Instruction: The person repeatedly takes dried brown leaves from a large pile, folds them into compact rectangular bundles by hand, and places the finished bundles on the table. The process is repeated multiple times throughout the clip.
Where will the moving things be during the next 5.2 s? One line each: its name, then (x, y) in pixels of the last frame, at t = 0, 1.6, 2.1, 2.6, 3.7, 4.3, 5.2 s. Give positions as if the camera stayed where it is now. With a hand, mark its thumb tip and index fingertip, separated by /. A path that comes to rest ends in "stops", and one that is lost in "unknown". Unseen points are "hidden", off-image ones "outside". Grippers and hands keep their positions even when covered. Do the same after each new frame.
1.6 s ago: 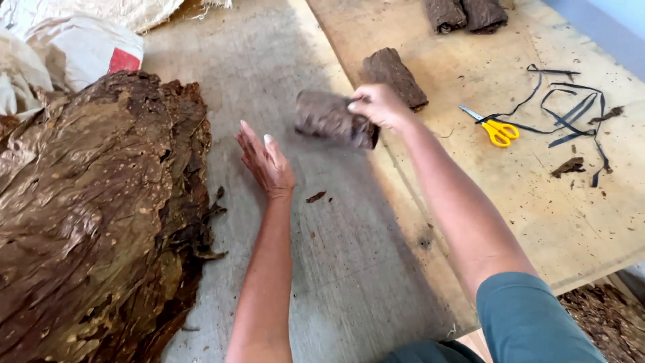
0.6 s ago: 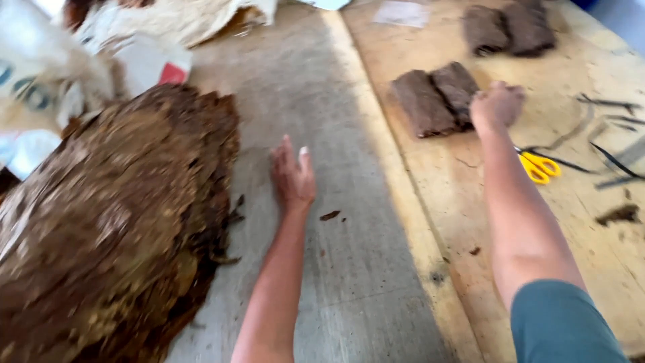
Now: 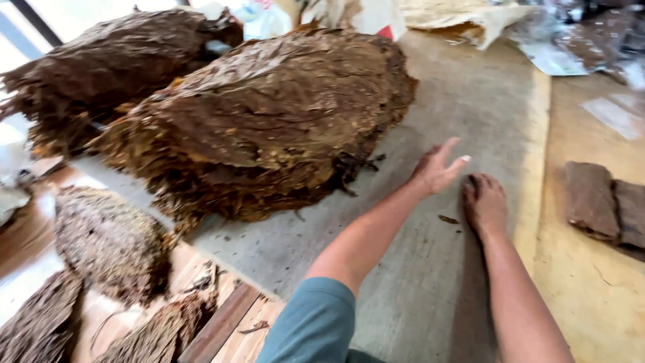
large dried brown leaf: (272, 96) hidden (465, 80) (552, 133) (430, 252) (440, 255) (415, 117)
right hand: (468, 183)/(473, 173) (461, 182)/(468, 172) (531, 113)/(566, 92) outside (551, 337)/(531, 307) (462, 264)/(469, 236) (547, 144)/(520, 128)

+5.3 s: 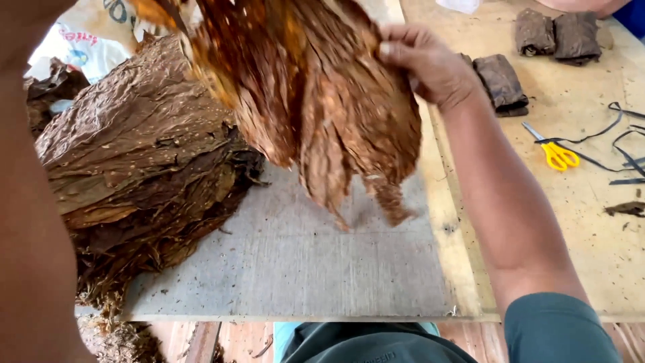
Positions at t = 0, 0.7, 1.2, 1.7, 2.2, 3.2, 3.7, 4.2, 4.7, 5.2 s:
large dried brown leaf: (317, 91) (350, 136) (353, 171) (363, 158) (372, 165) (377, 149) (372, 144) (377, 144) (381, 155) (375, 155)
right hand: (381, 50)/(374, 47) (427, 166)/(414, 165) (368, 187)/(355, 168) (350, 206)/(329, 191) (418, 148)/(392, 154) (402, 128)/(408, 113) (386, 168)/(395, 148) (409, 164)/(418, 155) (406, 120)/(409, 124) (368, 121)/(369, 121)

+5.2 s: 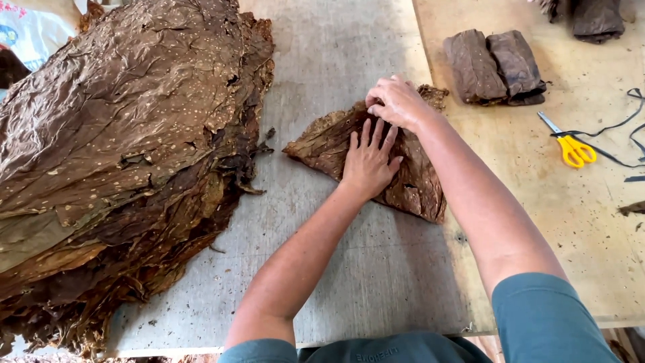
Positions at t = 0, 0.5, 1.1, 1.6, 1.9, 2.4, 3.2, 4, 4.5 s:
left hand: (402, 158)/(395, 128) (400, 161)/(397, 130) (397, 156)/(396, 140) (398, 167)/(393, 149) (403, 158)/(399, 127) (303, 131)/(281, 126) (366, 139)/(362, 112) (390, 165)/(382, 136) (388, 166)/(380, 136)
right hand: (369, 112)/(370, 111) (355, 97)/(355, 94) (319, 120)/(329, 116) (324, 96)/(330, 94) (392, 102)/(392, 94) (391, 121)/(394, 103) (395, 123)/(397, 103) (415, 114)/(443, 109) (416, 99)/(433, 104)

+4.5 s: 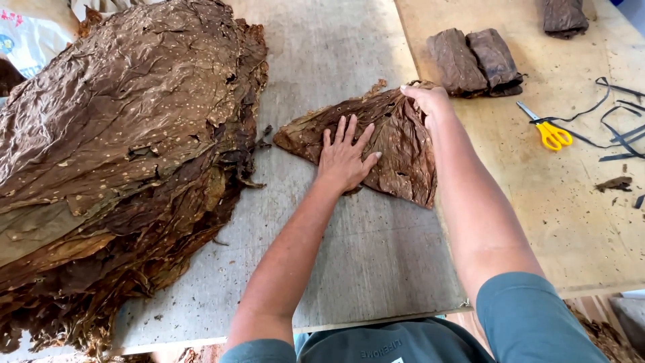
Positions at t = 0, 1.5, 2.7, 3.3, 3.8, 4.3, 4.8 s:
large dried brown leaf: (371, 141) (384, 175) (376, 179) (367, 175) (373, 180) (365, 172) (362, 175)
left hand: (380, 156)/(372, 128) (359, 226)/(362, 185) (330, 116)/(329, 112) (289, 77)/(293, 82) (332, 113)/(329, 110) (311, 105)/(306, 108) (349, 110)/(341, 100)
right hand: (403, 93)/(419, 97) (399, 205)/(373, 190) (423, 230)/(390, 169) (468, 63)/(412, 62) (423, 110)/(420, 109) (407, 103)/(415, 106) (396, 113)/(406, 114)

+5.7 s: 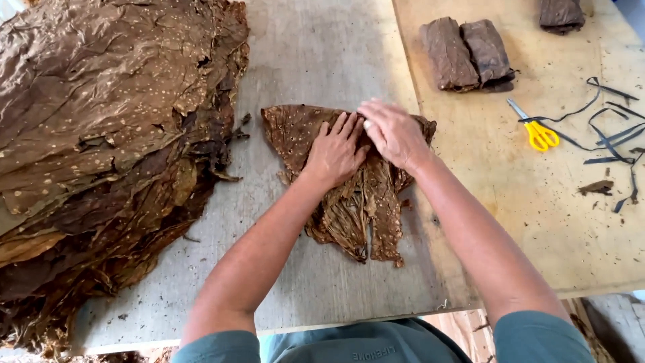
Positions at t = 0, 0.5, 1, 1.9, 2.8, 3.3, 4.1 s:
large dried brown leaf: (351, 171) (351, 173) (351, 179) (349, 167) (346, 152) stops
left hand: (367, 148)/(362, 120) (376, 150)/(372, 123) (342, 270)/(351, 198) (350, 217)/(347, 213) (348, 181)/(342, 175) (372, 217)/(374, 172) (338, 201)/(335, 144)
right hand: (369, 120)/(364, 109) (395, 188)/(381, 159) (375, 246)/(353, 212) (374, 253)/(363, 206) (363, 174)/(366, 173) (368, 161)/(379, 161) (364, 182)/(371, 174)

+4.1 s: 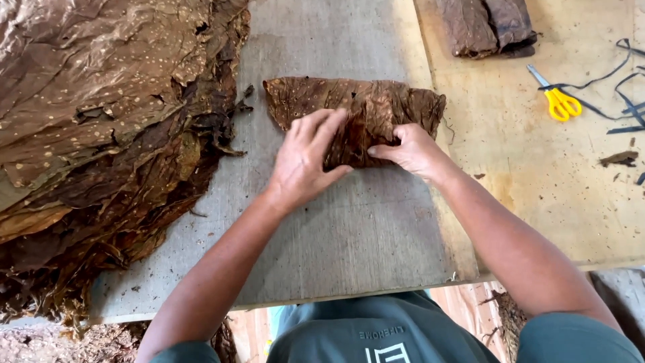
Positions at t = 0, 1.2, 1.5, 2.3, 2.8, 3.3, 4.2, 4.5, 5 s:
large dried brown leaf: (355, 121) (348, 121) (347, 124) (350, 128) (359, 130) (393, 140) (396, 146) (400, 136) (401, 126)
left hand: (346, 174)/(343, 113) (375, 184)/(371, 133) (373, 185)/(368, 135) (353, 168)/(356, 146) (389, 161)/(385, 151) (335, 146)/(382, 137) (350, 208)/(374, 198) (370, 150)/(368, 153) (403, 185)/(412, 147)
right hand: (373, 154)/(380, 146) (368, 145)/(383, 147) (379, 140)/(379, 114) (358, 168)/(367, 124) (396, 175)/(389, 148) (447, 149)/(413, 137) (421, 197)/(409, 187) (426, 163)/(429, 152) (424, 157)/(435, 142)

